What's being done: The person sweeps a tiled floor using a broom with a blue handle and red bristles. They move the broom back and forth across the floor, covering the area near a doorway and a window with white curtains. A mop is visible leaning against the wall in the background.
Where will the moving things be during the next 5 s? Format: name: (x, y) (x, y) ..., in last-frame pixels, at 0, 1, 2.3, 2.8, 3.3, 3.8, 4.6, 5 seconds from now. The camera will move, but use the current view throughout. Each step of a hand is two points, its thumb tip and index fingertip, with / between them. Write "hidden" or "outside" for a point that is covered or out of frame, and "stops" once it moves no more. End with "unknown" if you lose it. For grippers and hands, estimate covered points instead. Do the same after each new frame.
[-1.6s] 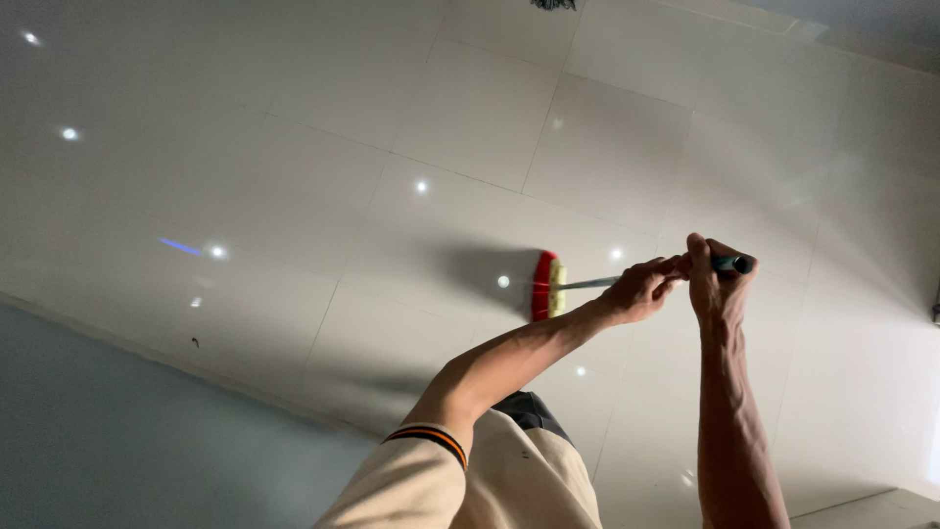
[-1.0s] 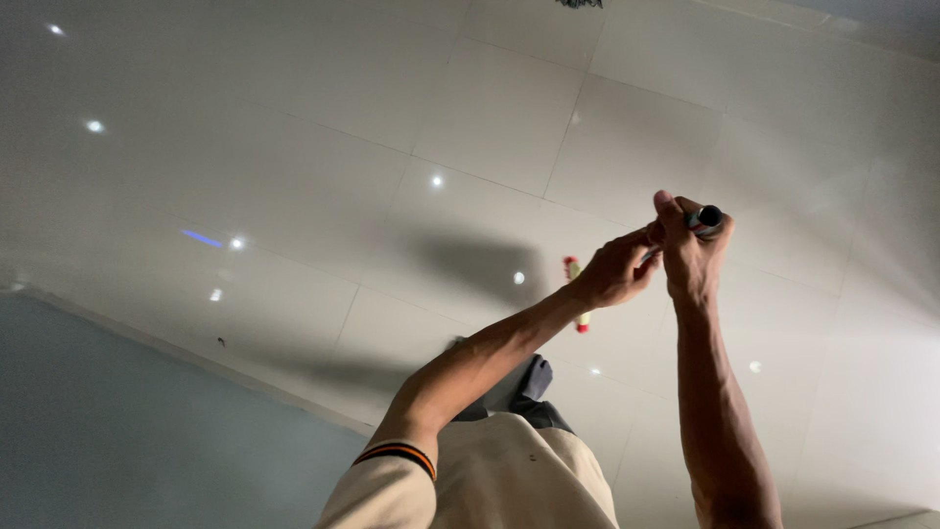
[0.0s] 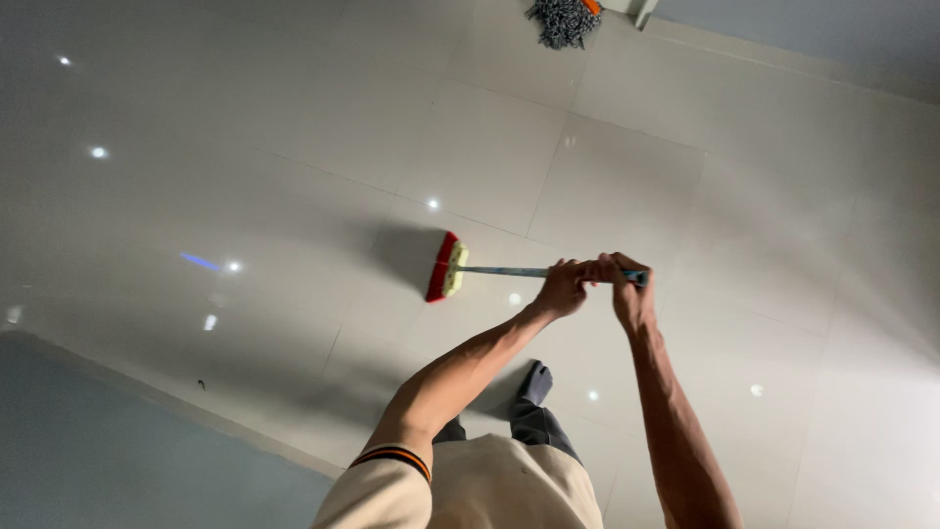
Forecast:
broom with blue handle and red bristles: (511, 272) (483, 233) (663, 253) (504, 168) (519, 184) (676, 263) (486, 169) (493, 175)
left hand: (577, 284)/(593, 281) (551, 225)/(559, 216) (745, 270)/(766, 257) (581, 178)/(586, 169) (561, 214)/(571, 208) (730, 296)/(746, 288) (544, 192)/(549, 180) (550, 193)/(553, 183)
right hand: (604, 255)/(597, 273) (563, 194)/(561, 215) (780, 221)/(780, 255) (610, 135)/(608, 165) (582, 190)/(576, 209) (760, 257)/(749, 282) (568, 157)/(561, 182) (571, 154)/(563, 174)

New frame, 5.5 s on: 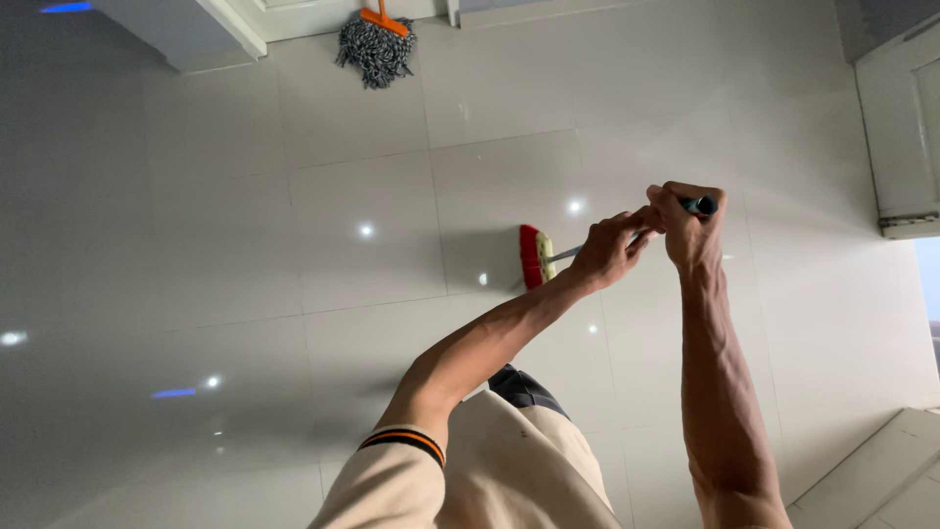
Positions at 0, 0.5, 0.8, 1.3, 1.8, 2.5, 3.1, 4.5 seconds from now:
broom with blue handle and red bristles: (567, 254) (679, 191) (608, 184) (315, 192) (440, 177) (502, 188) (264, 102) (280, 47)
left hand: (654, 234)/(661, 223) (688, 237)/(685, 224) (625, 188)/(636, 164) (386, 193)/(395, 184) (515, 178)/(529, 166) (554, 142)/(550, 139) (355, 114)/(350, 109) (376, 16)/outside
right hand: (658, 190)/(665, 223) (656, 170)/(673, 204) (622, 123)/(627, 159) (388, 155)/(394, 181) (513, 122)/(518, 156) (522, 47)/(538, 90) (322, 62)/(330, 89) outside

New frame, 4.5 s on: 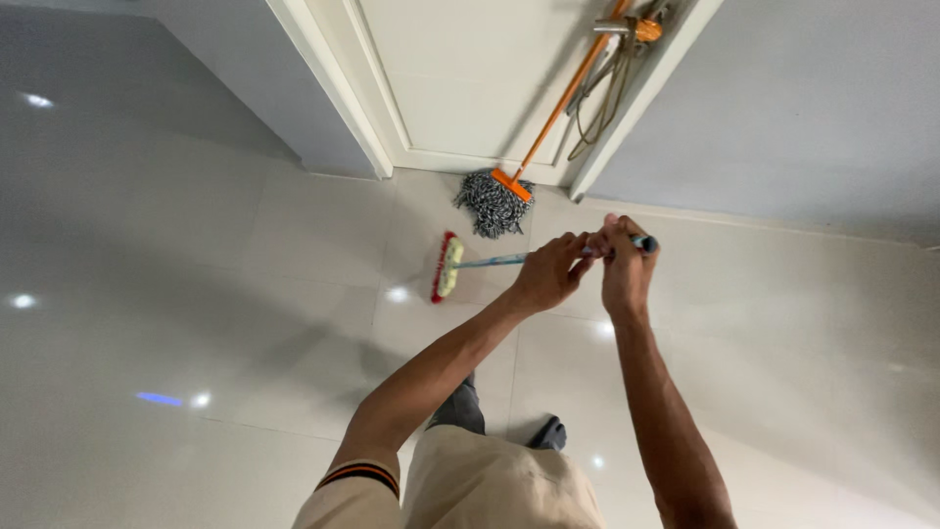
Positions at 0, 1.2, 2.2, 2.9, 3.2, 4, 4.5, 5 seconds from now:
broom with blue handle and red bristles: (502, 260) (493, 226) (723, 372) (631, 237) (635, 243) (765, 318) (775, 339) (592, 271)
left hand: (592, 259)/(589, 236) (553, 259)/(560, 252) (815, 405)/(820, 400) (685, 281)/(697, 275) (675, 280)/(691, 272) (836, 363)/(848, 358) (848, 374)/(858, 372) (665, 298)/(674, 297)
right hand: (612, 216)/(617, 249) (581, 231)/(568, 252) (847, 367)/(860, 402) (734, 249)/(723, 274) (728, 251)/(714, 268) (912, 335)/(899, 358) (915, 331)/(907, 360) (709, 258)/(713, 285)

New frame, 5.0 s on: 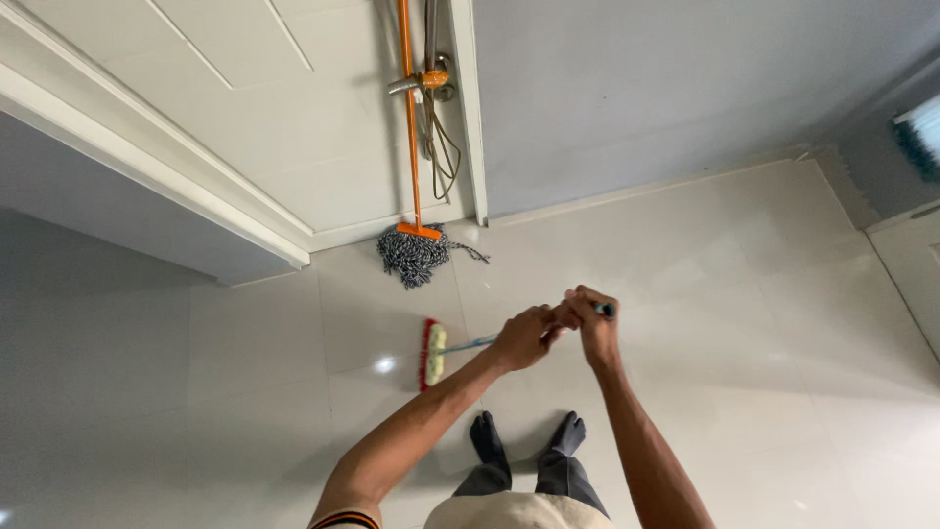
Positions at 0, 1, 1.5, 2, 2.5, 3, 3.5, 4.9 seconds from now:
broom with blue handle and red bristles: (476, 342) (781, 403) (677, 357) (571, 316) (778, 438) (797, 507) outside outside
left hand: (558, 332)/(568, 325) (889, 438)/(904, 430) (759, 372)/(768, 367) (619, 343)/(632, 342) (857, 490)/(866, 487) outside outside outside
right hand: (569, 290)/(583, 315) (937, 392)/outside (807, 337)/(814, 369) (657, 324)/(649, 345) (911, 470)/(909, 504) outside outside outside

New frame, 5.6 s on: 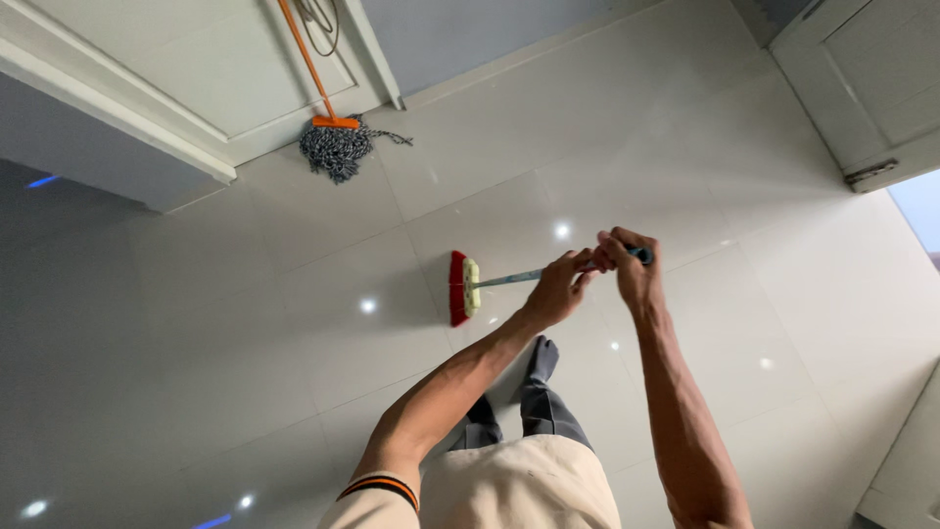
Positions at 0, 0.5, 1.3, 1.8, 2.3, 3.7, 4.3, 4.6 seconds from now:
broom with blue handle and red bristles: (515, 278) (640, 231) (403, 197) (568, 171) (537, 110) (663, 103) (478, 2) outside
left hand: (595, 272)/(598, 262) (662, 232)/(669, 222) (466, 198)/(474, 193) (680, 158)/(689, 151) (647, 97)/(660, 94) (700, 91)/(705, 89) (569, 1)/(566, 3) (524, 10)/(520, 16)
right hand: (608, 234)/(609, 259) (656, 176)/(669, 208) (475, 155)/(475, 180) (700, 89)/(699, 119) outside/(668, 37) outside/(688, 16) outside outside

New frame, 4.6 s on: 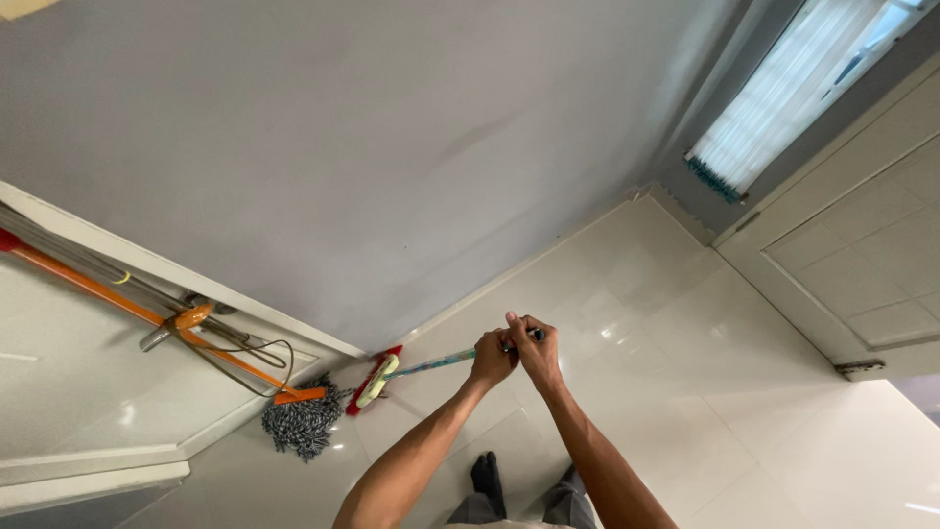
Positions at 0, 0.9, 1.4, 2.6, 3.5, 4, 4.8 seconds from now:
broom with blue handle and red bristles: (439, 361) (677, 336) (517, 322) (792, 319) (617, 255) (779, 249) (689, 203)
left hand: (516, 345)/(514, 350) (747, 339)/(748, 344) (612, 295)/(610, 304) (874, 319)/(858, 329) (685, 234)/(677, 249) (865, 246)/(846, 260) (756, 191)/(737, 204)
right hand: (511, 315)/(515, 343) (793, 273)/(779, 306) (624, 236)/(629, 265) (911, 262)/(898, 297) (681, 210)/(699, 231) (882, 202)/(881, 226) (773, 135)/(781, 162)

